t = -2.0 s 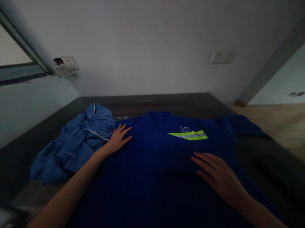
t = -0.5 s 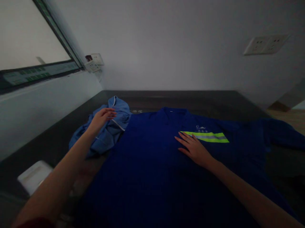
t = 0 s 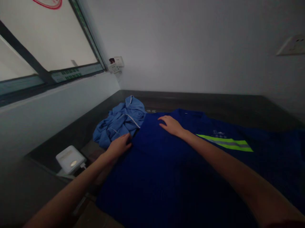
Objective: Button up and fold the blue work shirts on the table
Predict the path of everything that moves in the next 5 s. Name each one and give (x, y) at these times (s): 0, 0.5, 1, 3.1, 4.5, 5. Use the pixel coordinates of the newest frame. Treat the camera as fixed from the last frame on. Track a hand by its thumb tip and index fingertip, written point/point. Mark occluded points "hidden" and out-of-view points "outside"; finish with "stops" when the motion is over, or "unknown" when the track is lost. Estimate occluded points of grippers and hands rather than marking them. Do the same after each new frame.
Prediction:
dark blue work shirt with reflective stripe: (180, 166) (178, 159) (178, 157) (193, 162) (186, 152) (188, 150)
left hand: (130, 144)/(131, 141) (129, 144)/(130, 142) (129, 144)/(131, 143) (158, 117)/(156, 109) (251, 150)/(253, 140) (252, 150)/(254, 142)
right hand: (160, 125)/(158, 120) (149, 116)/(147, 114) (146, 113)/(147, 111) (223, 163)/(220, 148) outside outside

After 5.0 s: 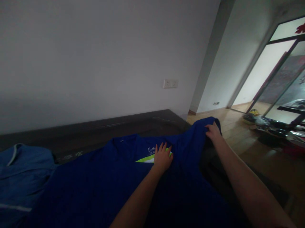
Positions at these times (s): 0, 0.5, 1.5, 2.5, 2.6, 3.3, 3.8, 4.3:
dark blue work shirt with reflective stripe: (131, 189) (133, 196) (133, 212) (134, 211) (136, 209) (144, 199) stops
left hand: (173, 154)/(172, 146) (152, 139)/(157, 147) (113, 193)/(118, 175) (49, 226)/(66, 221) (76, 196)/(86, 193) (172, 139)/(168, 139) (169, 135)/(166, 135) (169, 137)/(167, 133)
right hand: (203, 120)/(204, 113) (173, 188)/(153, 186) (175, 197)/(154, 191) (181, 178)/(172, 173) (192, 167)/(184, 161) (198, 167)/(195, 166) (197, 162)/(192, 163) (196, 162)/(192, 160)

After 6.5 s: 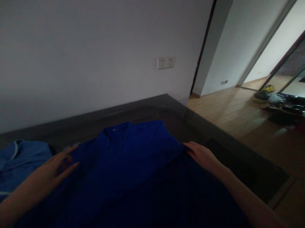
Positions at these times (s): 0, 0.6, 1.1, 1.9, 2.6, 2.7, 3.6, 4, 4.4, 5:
dark blue work shirt with reflective stripe: (126, 181) (131, 179) (130, 175) (131, 174) (131, 173) (131, 174) (129, 180) stops
right hand: (189, 150)/(183, 144) (180, 143)/(181, 143) (183, 145)/(181, 144) (183, 146)/(181, 144) (184, 146)/(182, 144) (184, 146)/(182, 145) (184, 145)/(184, 144) (178, 149)/(173, 142) (172, 160)/(171, 144) (199, 135)/(192, 129)

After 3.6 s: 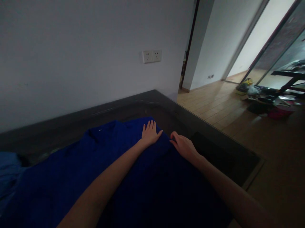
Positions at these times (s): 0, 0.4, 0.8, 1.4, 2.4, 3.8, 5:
dark blue work shirt with reflective stripe: (114, 184) (112, 183) (112, 183) (112, 183) (112, 178) stops
left hand: (162, 130)/(155, 123) (162, 128)/(155, 121) (160, 123)/(156, 117) (157, 121)/(155, 117) (175, 146)/(173, 140) (171, 139)/(170, 138) (170, 151)/(175, 147)
right hand: (172, 141)/(172, 139) (164, 145)/(160, 139) (160, 156)/(159, 140) (184, 130)/(178, 125) (181, 144)/(175, 141) (180, 146)/(176, 146) (178, 145)/(173, 147)

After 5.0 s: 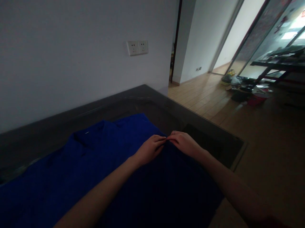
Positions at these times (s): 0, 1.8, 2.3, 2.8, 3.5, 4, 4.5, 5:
dark blue work shirt with reflective stripe: (105, 181) (122, 184) (122, 184) (122, 184) (120, 186) (118, 186) (115, 189) (114, 191)
left hand: (163, 146)/(168, 141) (149, 120)/(143, 113) (133, 126)/(138, 117) outside outside outside outside outside

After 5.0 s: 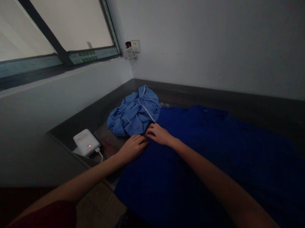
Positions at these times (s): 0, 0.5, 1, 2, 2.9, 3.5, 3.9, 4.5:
dark blue work shirt with reflective stripe: (199, 165) (198, 165) (197, 165) (197, 164) (197, 164) (197, 155) (199, 157) (201, 155)
left hand: (145, 146)/(149, 144) (145, 148)/(148, 146) (146, 138)/(152, 134) (144, 149)/(152, 141) (168, 108)/(168, 104) (180, 106)/(174, 108) (184, 109)/(182, 109) (187, 105)/(186, 105)
right hand: (148, 136)/(146, 136) (148, 136)/(146, 132) (162, 118)/(158, 118) (161, 119)/(163, 113) (257, 125)/(254, 120) (258, 130)/(258, 127) (245, 125)/(246, 124) (249, 119)/(247, 118)

